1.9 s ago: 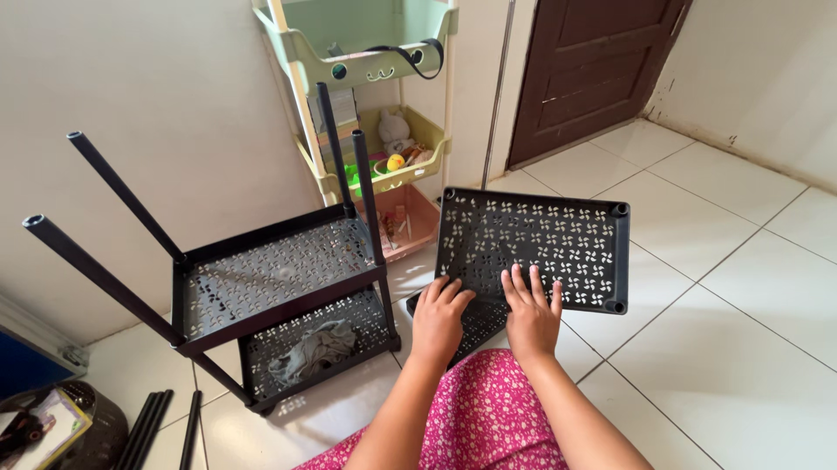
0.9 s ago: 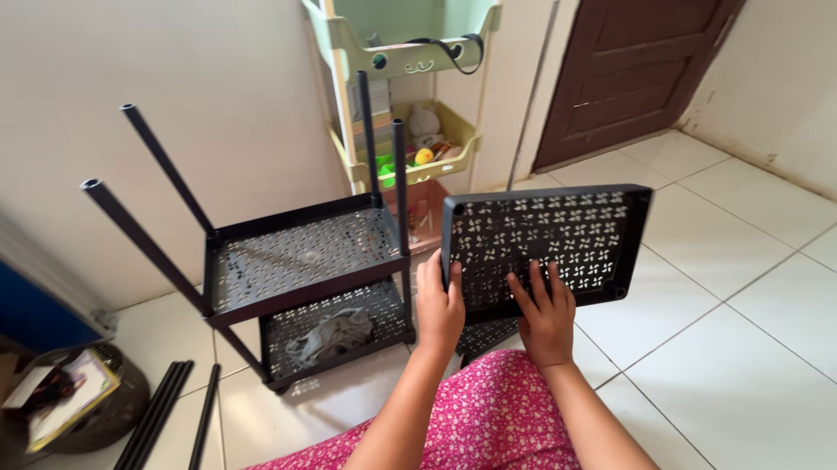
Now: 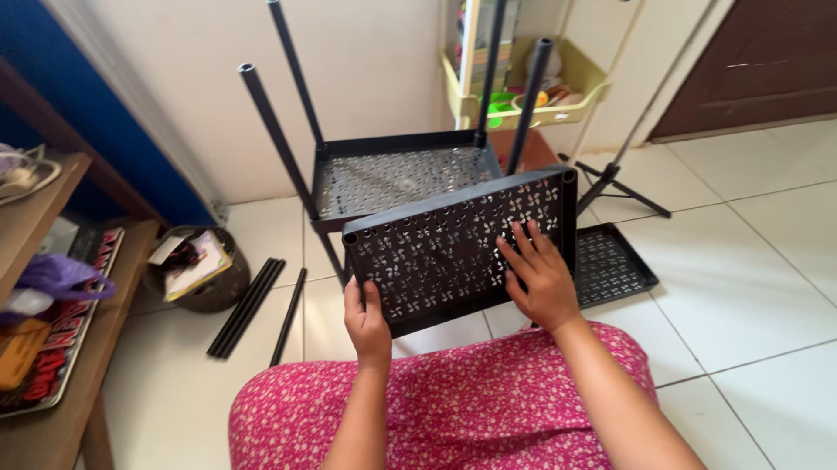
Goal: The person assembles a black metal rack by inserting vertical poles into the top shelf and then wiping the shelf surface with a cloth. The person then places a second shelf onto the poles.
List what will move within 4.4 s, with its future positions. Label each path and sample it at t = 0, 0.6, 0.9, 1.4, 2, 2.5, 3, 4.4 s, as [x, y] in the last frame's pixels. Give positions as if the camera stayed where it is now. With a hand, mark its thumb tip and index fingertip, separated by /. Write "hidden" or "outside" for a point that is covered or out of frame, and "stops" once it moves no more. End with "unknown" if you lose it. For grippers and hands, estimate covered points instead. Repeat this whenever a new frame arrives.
black perforated shelf tray: [460, 251] [447, 255] [462, 264] [468, 262] [468, 253] [462, 240] [464, 226] [422, 267]
grey cloth: [401, 256] [401, 256] [401, 256] [401, 256] [401, 256] [401, 256] [391, 223] [461, 245]
black rack with upright poles: [405, 180] [405, 180] [405, 180] [416, 180] [381, 175] [375, 154] [369, 150] [369, 150]
left hand: [368, 283]/[370, 269] [357, 285]/[364, 271] [367, 292]/[374, 279] [388, 294]/[378, 286] [366, 283]/[361, 288] [359, 260]/[354, 267] [389, 237]/[381, 221] [458, 264]/[447, 231]
right hand: [508, 272]/[497, 241] [522, 247]/[545, 213] [551, 238]/[552, 225] [547, 245]/[544, 221] [542, 235]/[535, 208] [529, 222]/[530, 198] [530, 208]/[534, 192] [496, 253]/[505, 234]

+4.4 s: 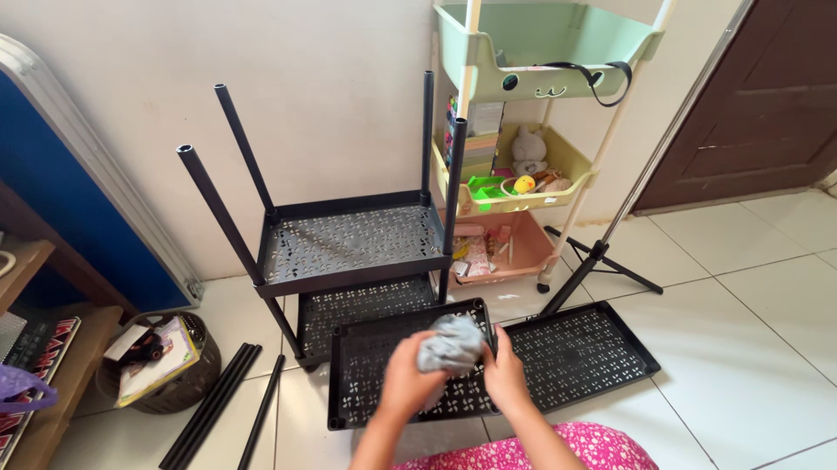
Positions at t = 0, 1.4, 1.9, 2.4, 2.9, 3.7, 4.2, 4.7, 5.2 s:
black perforated shelf tray: [408, 366] [405, 382] [408, 385] [425, 391] [421, 392] stops
grey cloth: [450, 347] [479, 354] [478, 351] [384, 378] [430, 359] [477, 338] [475, 339] [470, 340] [467, 347]
left hand: [446, 369]/[434, 330] [458, 388]/[459, 338] [477, 379]/[470, 347] [379, 377]/[364, 367] [418, 355]/[409, 347] [475, 367]/[461, 329] [480, 357]/[465, 338] [468, 347]/[453, 340] [474, 372]/[474, 349]
right hand: [487, 349]/[495, 327] [482, 349]/[487, 337] [487, 348]/[488, 336] [489, 350]/[489, 334] [485, 350]/[485, 333] [481, 353]/[484, 335] [484, 349]/[483, 337] stops

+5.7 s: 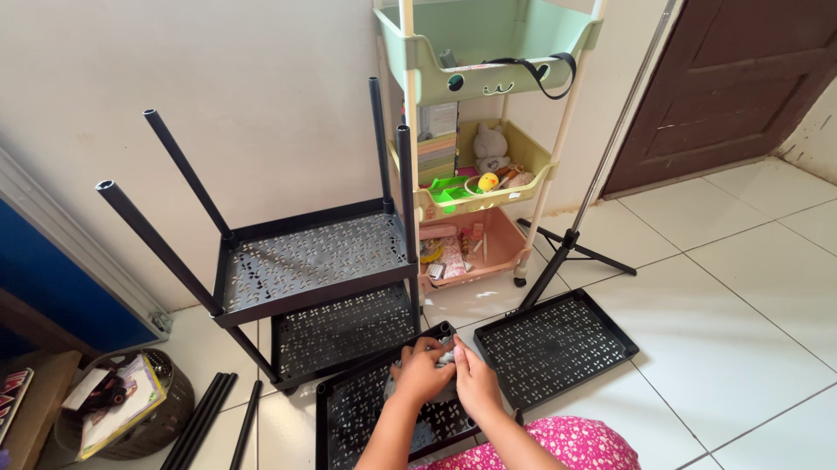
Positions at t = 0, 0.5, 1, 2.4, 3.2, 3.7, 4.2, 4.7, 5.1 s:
grey cloth: [429, 366] [428, 394] [430, 396] [418, 394] stops
left hand: [454, 367]/[453, 349] [457, 419]/[465, 401] [450, 431]/[470, 413] [475, 437]/[464, 418] stops

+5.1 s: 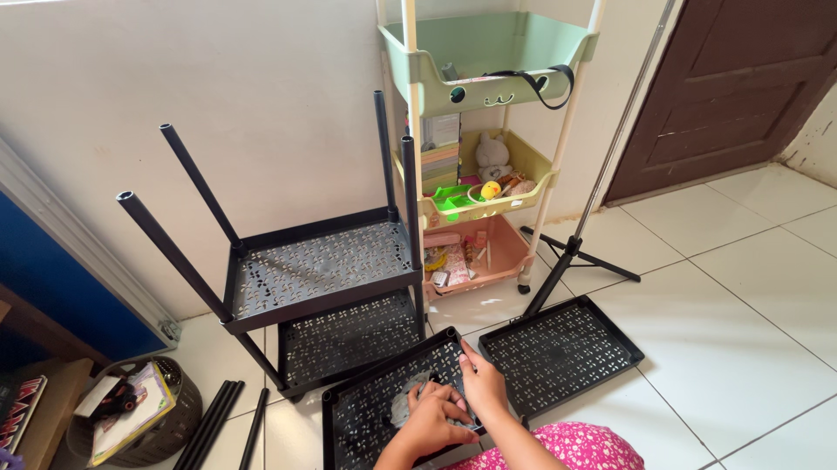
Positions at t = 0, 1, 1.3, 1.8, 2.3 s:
grey cloth: [416, 402] [435, 397] [439, 404] [368, 429] [439, 392]
left hand: [476, 444]/[468, 427] [465, 422]/[459, 400] [466, 429]/[464, 416] [391, 429]/[385, 417] [457, 391]/[447, 376]

